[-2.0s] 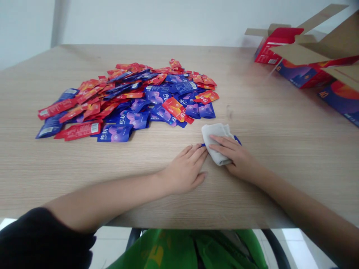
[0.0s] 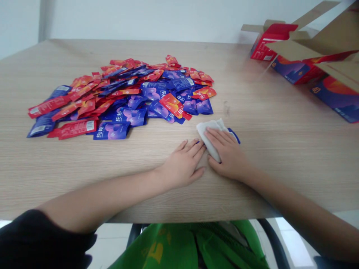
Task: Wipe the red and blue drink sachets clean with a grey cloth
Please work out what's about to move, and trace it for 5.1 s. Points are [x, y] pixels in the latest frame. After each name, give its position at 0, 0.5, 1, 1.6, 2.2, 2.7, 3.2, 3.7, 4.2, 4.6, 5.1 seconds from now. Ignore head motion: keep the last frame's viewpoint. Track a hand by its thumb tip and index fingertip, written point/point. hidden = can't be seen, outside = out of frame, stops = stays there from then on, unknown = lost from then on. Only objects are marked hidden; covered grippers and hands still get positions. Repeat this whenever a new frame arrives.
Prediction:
light grey cloth: [214, 137] [220, 139] [227, 138] [207, 137] [209, 138] [233, 136] [208, 137] [226, 136] [218, 137] [227, 135] [216, 137]
blue drink sachet: [224, 138] [218, 143] [217, 141] [221, 137] [221, 137] [217, 137] [219, 136] [215, 140] stops
left hand: [204, 169]/[206, 149] [203, 172]/[206, 149] [203, 170]/[203, 146] [203, 168]/[201, 147] [204, 169]/[202, 146] [204, 170]/[203, 146] [200, 163]/[202, 147] [198, 162]/[201, 145] [197, 161]/[200, 145] unknown
right hand: [211, 157]/[206, 134] [216, 157]/[211, 134] [220, 154]/[217, 131] [204, 157]/[199, 134] [207, 158]/[202, 135] [228, 152]/[226, 131] [208, 157]/[201, 135] [218, 151]/[216, 130] [214, 154]/[209, 133] [221, 150]/[220, 130] [212, 155]/[207, 134]

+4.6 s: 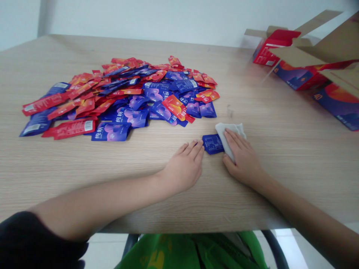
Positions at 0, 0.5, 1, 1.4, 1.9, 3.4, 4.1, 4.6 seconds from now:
light grey cloth: [231, 139] [220, 141] [230, 139] [217, 141] [229, 138] [243, 137] [244, 136] [216, 144]
blue drink sachet: [219, 143] [217, 144] [218, 142] [219, 143] [218, 142] [229, 145] [223, 153] [221, 151]
right hand: [225, 155]/[224, 134] [216, 160]/[210, 138] [225, 154]/[224, 133] [216, 161]/[210, 139] [225, 156]/[222, 133] [248, 151]/[239, 136] [250, 150]/[241, 136] [224, 158]/[211, 141]

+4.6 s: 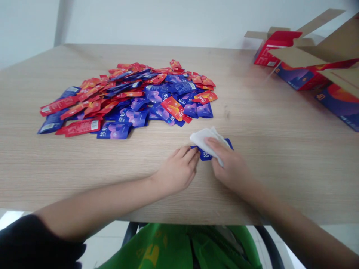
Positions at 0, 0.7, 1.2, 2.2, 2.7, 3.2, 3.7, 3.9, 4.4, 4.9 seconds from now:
light grey cloth: [210, 142] [220, 141] [202, 144] [221, 143] [199, 145] [226, 142] [199, 142] [215, 140] [213, 139] [217, 144]
right hand: [217, 156]/[205, 140] [222, 158]/[223, 138] [204, 165]/[198, 144] [219, 162]/[222, 139] [202, 166]/[199, 144] [223, 161]/[226, 140] [203, 163]/[197, 143] [216, 160]/[214, 140] [213, 158]/[210, 139] [218, 161]/[216, 142]

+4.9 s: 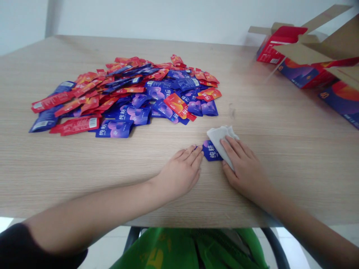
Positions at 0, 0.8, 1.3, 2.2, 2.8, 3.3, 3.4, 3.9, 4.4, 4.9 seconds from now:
light grey cloth: [223, 143] [210, 142] [226, 140] [230, 143] [228, 144] [210, 145] [210, 145] [236, 140] [271, 113] [286, 98]
blue drink sachet: [218, 149] [222, 149] [218, 147] [219, 148] [218, 148] [223, 148] [222, 148] [220, 146] [260, 119] [271, 100]
left hand: [199, 170]/[203, 154] [199, 169]/[203, 153] [199, 170]/[203, 154] [199, 170]/[204, 153] [199, 169]/[204, 154] [199, 169]/[202, 154] [199, 169]/[202, 155] [206, 168]/[213, 153] [259, 138]/[257, 125] [273, 116]/[267, 105]
right hand: [224, 161]/[222, 141] [212, 164]/[208, 143] [223, 160]/[223, 140] [230, 164]/[227, 144] [231, 166]/[225, 146] [217, 168]/[206, 149] [215, 169]/[204, 150] [240, 160]/[234, 141] [268, 126]/[268, 114] [278, 106]/[281, 98]

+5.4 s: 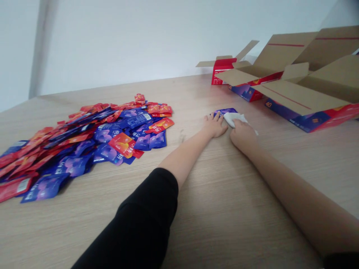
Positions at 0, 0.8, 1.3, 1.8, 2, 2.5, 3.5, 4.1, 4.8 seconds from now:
light grey cloth: [236, 120] [206, 147] [182, 165] [180, 163] [203, 147] [248, 119] [249, 120] [234, 134] [177, 170]
blue drink sachet: [226, 113] [223, 115] [223, 115] [223, 115] [223, 115] [223, 115] [213, 126] [168, 165] [123, 196]
left hand: [228, 126]/[223, 116] [191, 181]/[193, 160] [160, 201]/[163, 172] [166, 195]/[171, 169] [181, 185]/[183, 162] [219, 129]/[212, 117] [215, 141]/[217, 129] [167, 189]/[177, 168] [122, 230]/[134, 197]
right hand: [235, 128]/[233, 120] [208, 163]/[201, 150] [186, 187]/[177, 170] [185, 183]/[176, 168] [208, 163]/[203, 149] [247, 126]/[250, 121] [244, 128]/[249, 123] [235, 143]/[236, 135] [183, 189]/[175, 170]

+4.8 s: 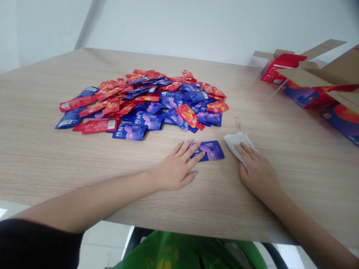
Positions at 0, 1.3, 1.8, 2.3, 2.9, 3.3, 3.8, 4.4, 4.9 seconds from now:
light grey cloth: [240, 146] [202, 144] [202, 145] [208, 146] [223, 147] [220, 146] [202, 147] [227, 151] [200, 147]
left hand: [196, 176]/[205, 156] [195, 181]/[192, 156] [195, 181]/[193, 157] [194, 181]/[192, 157] [194, 185]/[192, 158] [194, 186]/[192, 158] [194, 185]/[191, 157] [194, 186]/[192, 158] [194, 186]/[189, 156]
right hand: [243, 162]/[236, 145] [201, 166]/[189, 144] [200, 167]/[190, 149] [203, 164]/[197, 147] [217, 162]/[210, 144] [216, 164]/[207, 146] [200, 168]/[189, 150] [225, 166]/[215, 149] [196, 170]/[186, 151]

